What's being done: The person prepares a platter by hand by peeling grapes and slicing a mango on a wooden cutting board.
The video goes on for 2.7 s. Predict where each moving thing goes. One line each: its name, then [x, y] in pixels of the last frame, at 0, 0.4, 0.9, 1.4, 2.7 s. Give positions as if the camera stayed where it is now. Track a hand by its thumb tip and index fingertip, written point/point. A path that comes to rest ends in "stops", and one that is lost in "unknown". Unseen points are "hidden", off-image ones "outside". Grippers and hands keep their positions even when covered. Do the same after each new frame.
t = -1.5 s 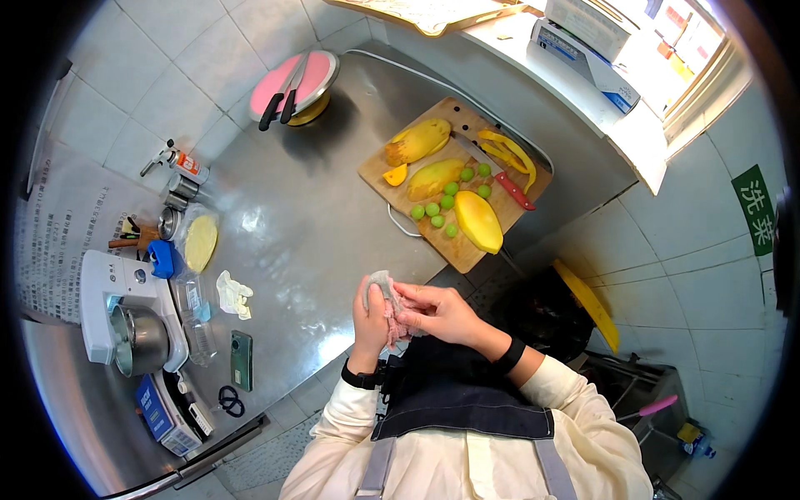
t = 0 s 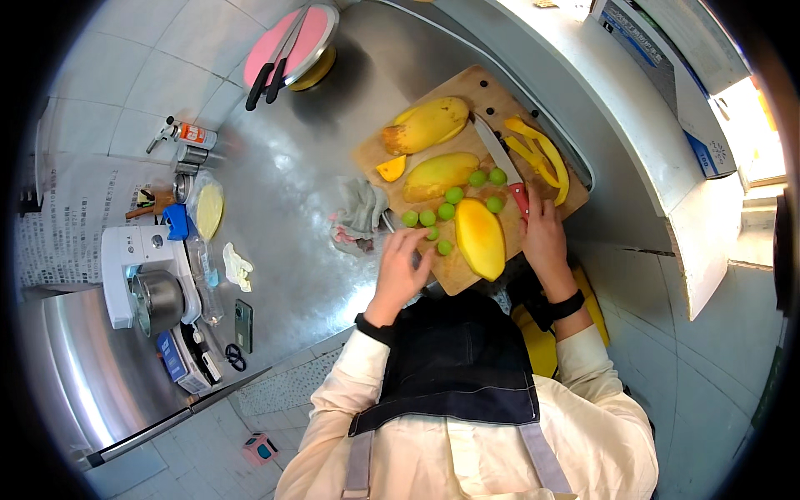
red-handled knife: [505, 165] [507, 169] [526, 291] [502, 297] [508, 170]
green grape: [445, 247] [449, 248] [424, 253] [423, 258] [445, 252]
left hand: [429, 251]/[425, 231] [448, 259]/[447, 239] [425, 264]/[420, 236] [428, 266]/[425, 249] [451, 258]/[443, 246]
right hand: [524, 223]/[532, 186] [527, 216]/[539, 190] [541, 295]/[549, 285] [539, 308]/[551, 303] [517, 202]/[532, 191]

